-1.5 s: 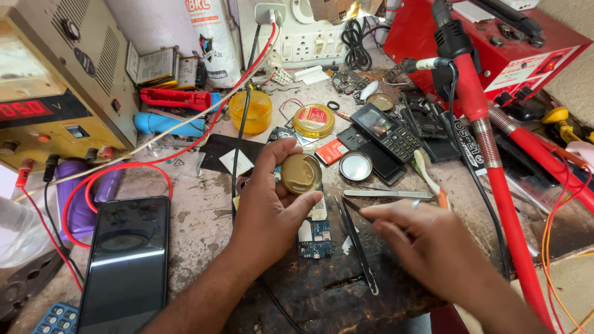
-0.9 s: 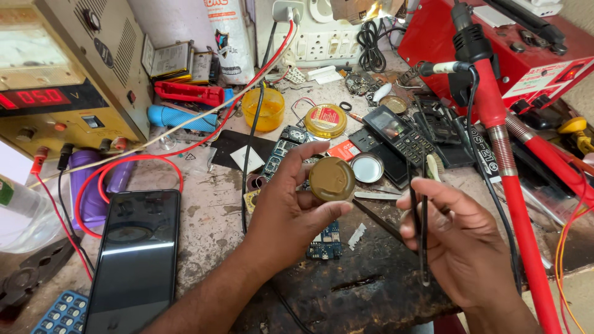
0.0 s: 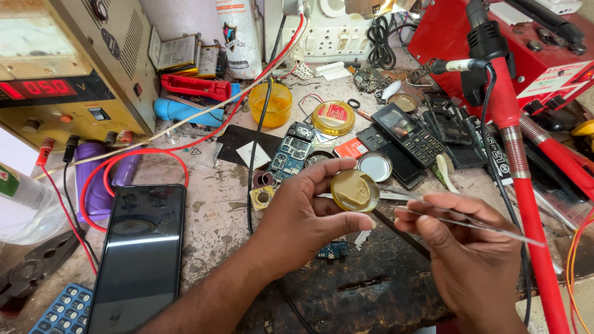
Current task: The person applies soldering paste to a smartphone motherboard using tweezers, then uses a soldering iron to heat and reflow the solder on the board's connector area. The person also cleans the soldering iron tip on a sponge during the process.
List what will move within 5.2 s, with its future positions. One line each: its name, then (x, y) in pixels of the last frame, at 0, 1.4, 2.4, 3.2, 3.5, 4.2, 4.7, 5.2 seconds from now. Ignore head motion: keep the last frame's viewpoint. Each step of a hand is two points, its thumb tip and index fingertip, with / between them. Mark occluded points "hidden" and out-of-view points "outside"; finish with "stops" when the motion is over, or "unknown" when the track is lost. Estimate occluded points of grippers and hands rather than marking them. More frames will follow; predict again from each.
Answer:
small soldering paste jar: (355, 190) (365, 210) (213, 165) (222, 189) stops
yellow and black Quickfix jar lid: (374, 167) (374, 167) (374, 167) (374, 148) (375, 141) (212, 171) (218, 179) (218, 179)
dark pointed metal tweezers: (469, 223) (454, 215) (429, 238) (450, 239) (447, 240) (443, 244) (427, 255) (389, 317)
blue phone motherboard with white label: (332, 249) (332, 249) (332, 249) (332, 249) (332, 249) (332, 249) (332, 249) (333, 229)
left hand: (365, 221)/(353, 166) (368, 245)/(374, 180) (222, 182)/(207, 137) (376, 177)/(391, 155) (376, 145)/(376, 139) (209, 158)/(211, 150) (319, 254)/(318, 196) (324, 283)/(354, 233)
right hand: (428, 220)/(433, 196) (430, 224)/(426, 215) (401, 238)/(401, 225) (422, 230)/(425, 225) (419, 231)/(422, 227) (416, 236)/(419, 233) (396, 245)/(400, 239) (372, 311)/(377, 303)

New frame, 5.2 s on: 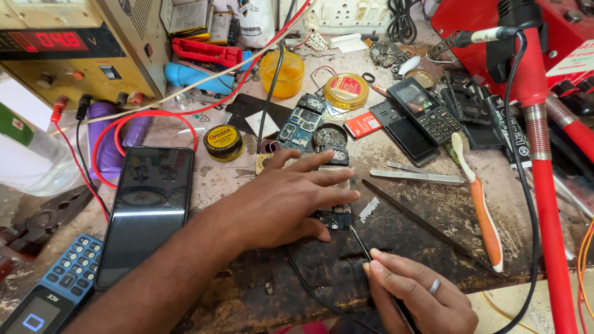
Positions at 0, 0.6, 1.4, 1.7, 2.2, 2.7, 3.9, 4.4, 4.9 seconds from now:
dark pointed metal tweezers: (385, 280) (445, 283) (439, 282) (432, 280) (473, 286) (469, 293) (495, 256) (386, 140) (382, 158)
blue phone motherboard with white label: (335, 190) (342, 199) (363, 205) (357, 211) (381, 229) (386, 235) (352, 219) (354, 202) (339, 186)
left hand: (322, 245)/(356, 199) (320, 241)/(382, 190) (368, 236)/(390, 187) (350, 240)/(373, 198) (391, 270)/(388, 220) (404, 281)/(408, 225) (360, 253)/(362, 204) (351, 234)/(374, 193) (372, 244)/(323, 153)
right hand: (369, 274)/(374, 266) (415, 268)/(427, 268) (418, 272)/(426, 269) (413, 273)/(422, 268) (456, 287)/(471, 284) (452, 297)/(466, 299) (457, 240)/(467, 224) (419, 166)/(383, 146) (439, 55)/(491, 34)

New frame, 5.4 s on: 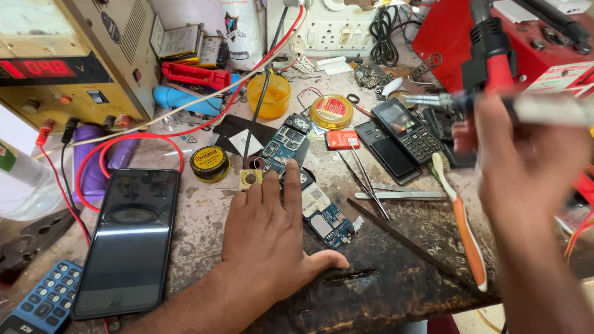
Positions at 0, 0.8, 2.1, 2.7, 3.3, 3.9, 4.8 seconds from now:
blue phone motherboard with white label: (320, 209) (330, 203) (331, 196) stops
black and white soldering iron: (487, 104) (438, 282) (427, 278) (425, 277) (427, 277) (427, 278) (453, 276)
left hand: (345, 266)/(287, 160) (343, 255)/(305, 156) (342, 254)/(311, 154) (343, 253)/(312, 153) (343, 253)/(312, 153) (343, 255)/(312, 154) (334, 248)/(322, 147)
right hand: (491, 112)/(492, 115) (441, 282)/(444, 273) (438, 282)/(447, 273) (435, 283)/(446, 271) (437, 279)/(446, 270) (438, 279)/(447, 270) (478, 285)/(470, 276)

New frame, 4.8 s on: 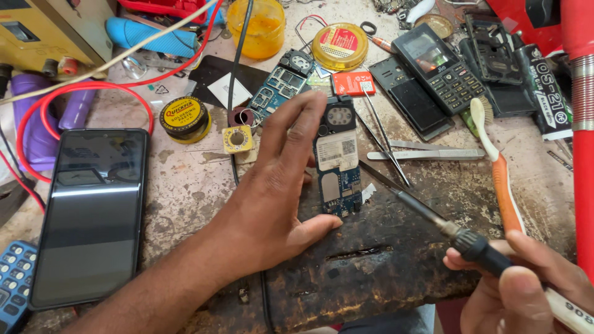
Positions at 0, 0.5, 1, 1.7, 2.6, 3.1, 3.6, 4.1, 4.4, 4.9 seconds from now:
blue phone motherboard with white label: (338, 160) (330, 157) (317, 148) (319, 141) stops
black and white soldering iron: (492, 261) (453, 281) (448, 270) (432, 272) stops
left hand: (338, 225)/(321, 92) (325, 212)/(303, 84) (324, 201)/(282, 81) (323, 192)/(288, 78) (324, 192)/(293, 76) stops
right hand: (524, 272)/(510, 256) (439, 279)/(458, 260) (437, 267)/(458, 258) (424, 270)/(447, 260) (429, 272)/(443, 259) stops

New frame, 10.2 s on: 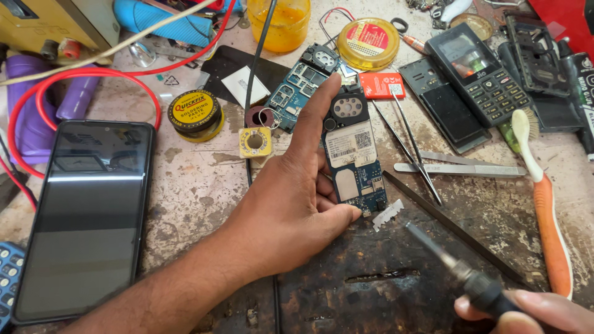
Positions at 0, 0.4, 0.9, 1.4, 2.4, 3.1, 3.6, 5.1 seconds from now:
black and white soldering iron: (500, 306) (479, 283) (466, 288) stops
left hand: (349, 209)/(328, 75) (350, 203)/(315, 72) (349, 206)/(322, 75) stops
right hand: (480, 300)/(484, 281) (468, 290)/(489, 274) (455, 284)/(473, 274) (451, 285)/(469, 274) (451, 286)/(467, 271) stops

